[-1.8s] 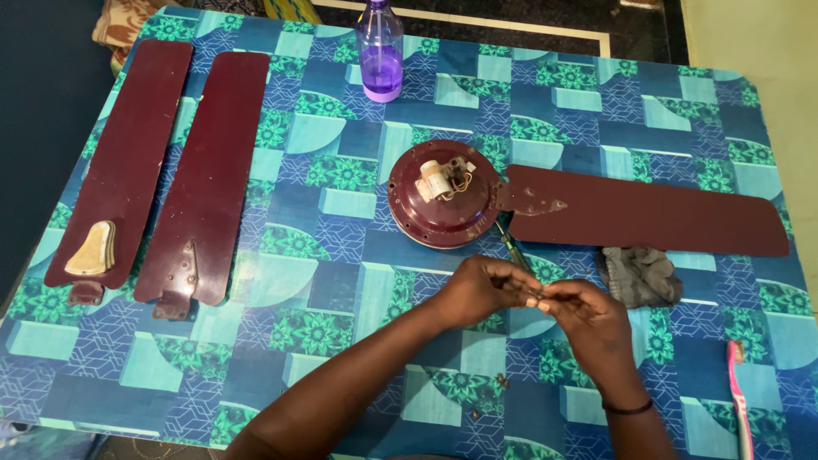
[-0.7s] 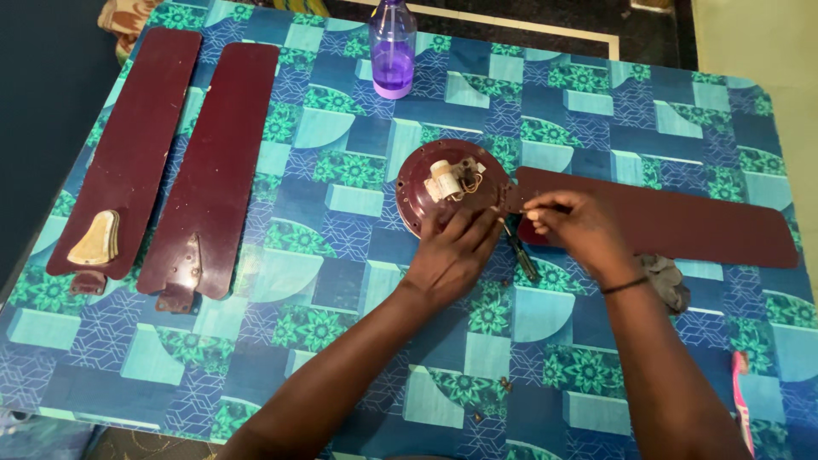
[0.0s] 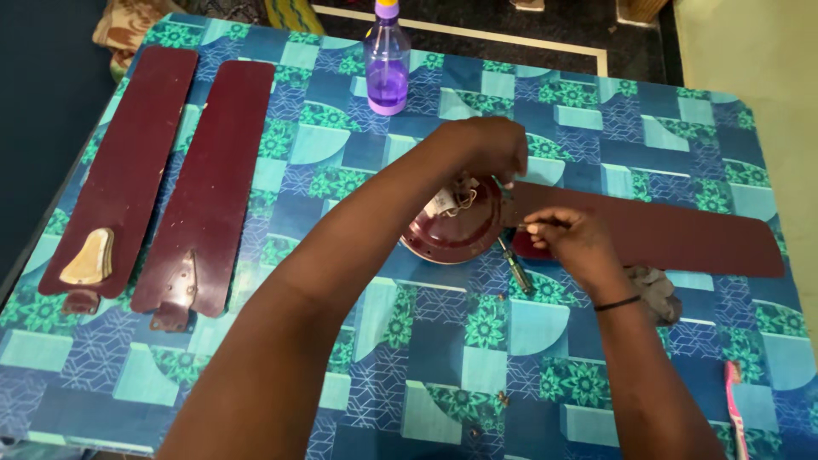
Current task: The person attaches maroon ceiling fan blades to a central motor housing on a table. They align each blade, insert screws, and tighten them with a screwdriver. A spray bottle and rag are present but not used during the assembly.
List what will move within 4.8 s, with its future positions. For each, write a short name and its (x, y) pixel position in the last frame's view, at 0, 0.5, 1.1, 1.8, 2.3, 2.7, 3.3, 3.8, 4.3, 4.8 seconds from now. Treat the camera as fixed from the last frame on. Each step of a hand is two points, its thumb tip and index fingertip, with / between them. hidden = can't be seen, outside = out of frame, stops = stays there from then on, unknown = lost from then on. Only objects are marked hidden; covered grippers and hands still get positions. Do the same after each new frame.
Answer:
maroon fan blade: (642, 235) (642, 235) (645, 237) (641, 226) (640, 226) (639, 224) (639, 214) (637, 212) (645, 209) (646, 205)
small metal screw: (521, 225) (561, 252) (558, 252) (555, 246) (548, 244) (527, 236) stops
left hand: (506, 190)/(521, 173) (500, 206)/(529, 178) (498, 203)/(534, 188) (493, 206)/(520, 193) (494, 204)/(519, 192) (494, 202)/(519, 191) (494, 201)/(518, 189) (494, 200)/(518, 187) stops
right hand: (536, 226)/(526, 220) (577, 255)/(568, 249) (573, 255)/(568, 248) (567, 252)/(564, 245) (555, 250)/(553, 242) (536, 236)/(530, 231) (546, 237)/(540, 231) (544, 237)/(537, 230) stops

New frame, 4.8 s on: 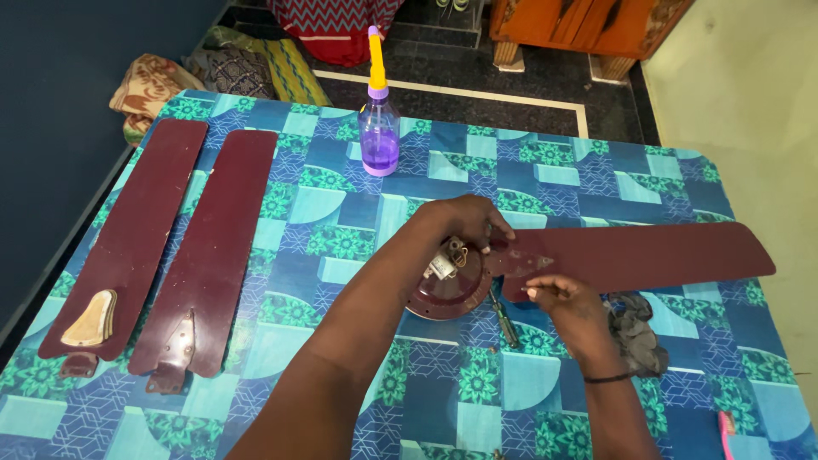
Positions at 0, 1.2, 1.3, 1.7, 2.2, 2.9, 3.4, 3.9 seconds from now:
small metal screw: (523, 289) (489, 270) (490, 270) (488, 269) hidden hidden hidden hidden
right hand: (530, 292)/(527, 285) (501, 269)/(494, 265) (499, 268)/(494, 264) (493, 268)/(489, 262) (489, 272)/(490, 265) (494, 272)/(488, 264) (488, 272)/(495, 269) (492, 274)/(488, 262)

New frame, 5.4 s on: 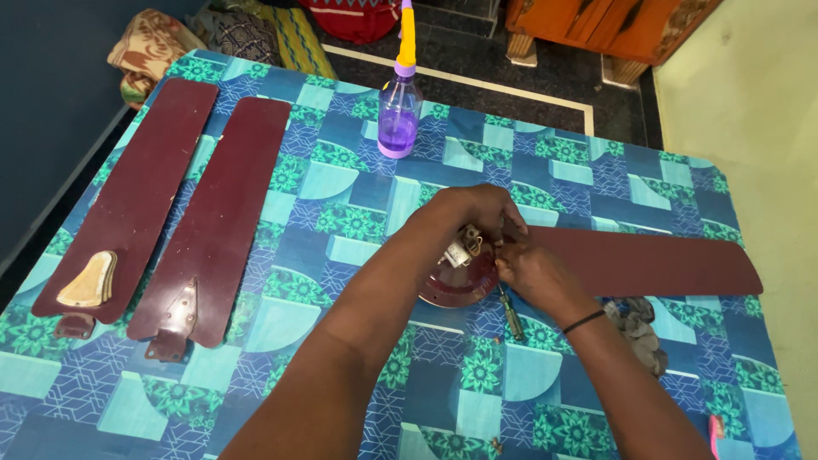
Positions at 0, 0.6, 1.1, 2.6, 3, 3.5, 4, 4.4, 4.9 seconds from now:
maroon fan blade: (630, 263) (636, 264) (635, 261) (632, 259) (637, 255) (648, 257) (648, 235) (643, 243) (639, 241)
left hand: (492, 245)/(524, 233) (493, 249)/(525, 232) (493, 246)/(522, 231) (494, 244)/(521, 230) (491, 242)/(516, 226) (500, 241)/(512, 224) (496, 248)/(517, 218) stops
right hand: (497, 263)/(505, 259) (498, 262)/(502, 256) (499, 262)/(504, 258) (583, 267)/(578, 275) (579, 277)/(580, 277) (582, 281)/(582, 278) (584, 271)/(586, 270) (573, 295)/(572, 293) (502, 264)/(500, 254)

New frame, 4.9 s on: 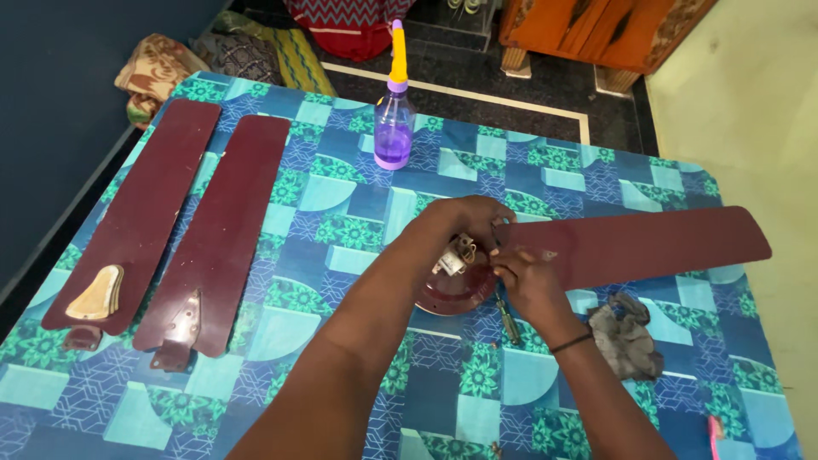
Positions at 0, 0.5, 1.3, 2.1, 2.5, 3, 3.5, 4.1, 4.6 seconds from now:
maroon fan blade: (631, 245) (627, 252) (624, 255) (628, 254) (621, 256) (626, 253) (626, 256) (630, 258) (617, 253)
right hand: (497, 271)/(495, 262) (506, 275)/(496, 260) (503, 272)/(496, 257) (494, 270)/(500, 244) (492, 270)/(500, 263) stops

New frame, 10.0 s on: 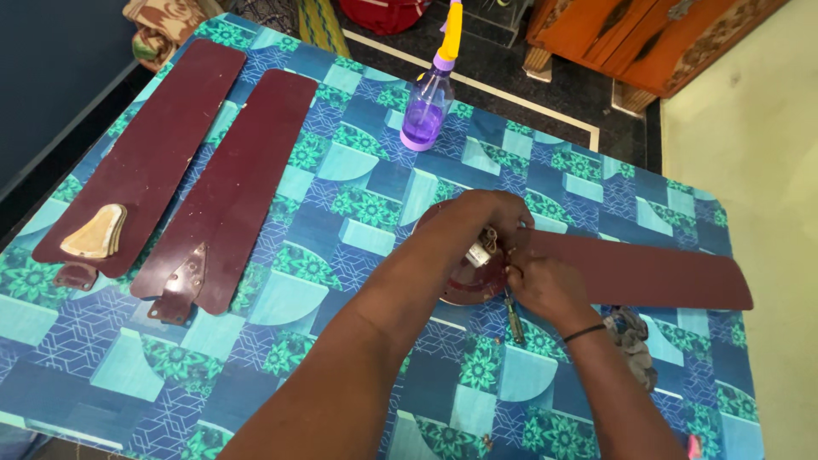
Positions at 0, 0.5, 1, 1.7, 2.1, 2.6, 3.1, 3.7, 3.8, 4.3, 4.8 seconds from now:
green-handled screwdriver: (514, 318) (514, 318) (524, 317) (579, 261) (558, 250) (550, 247) (548, 247) (549, 246) (549, 247) (546, 252) (546, 254)
right hand: (510, 270)/(513, 263) (512, 272)/(511, 257) (524, 326)/(534, 313) (599, 262)/(606, 240) (562, 246)/(572, 222) (561, 241)/(570, 220) (560, 242)/(567, 226) (560, 240)/(569, 225) (559, 240)/(571, 225) (551, 247)/(565, 239) (537, 262)/(549, 242)

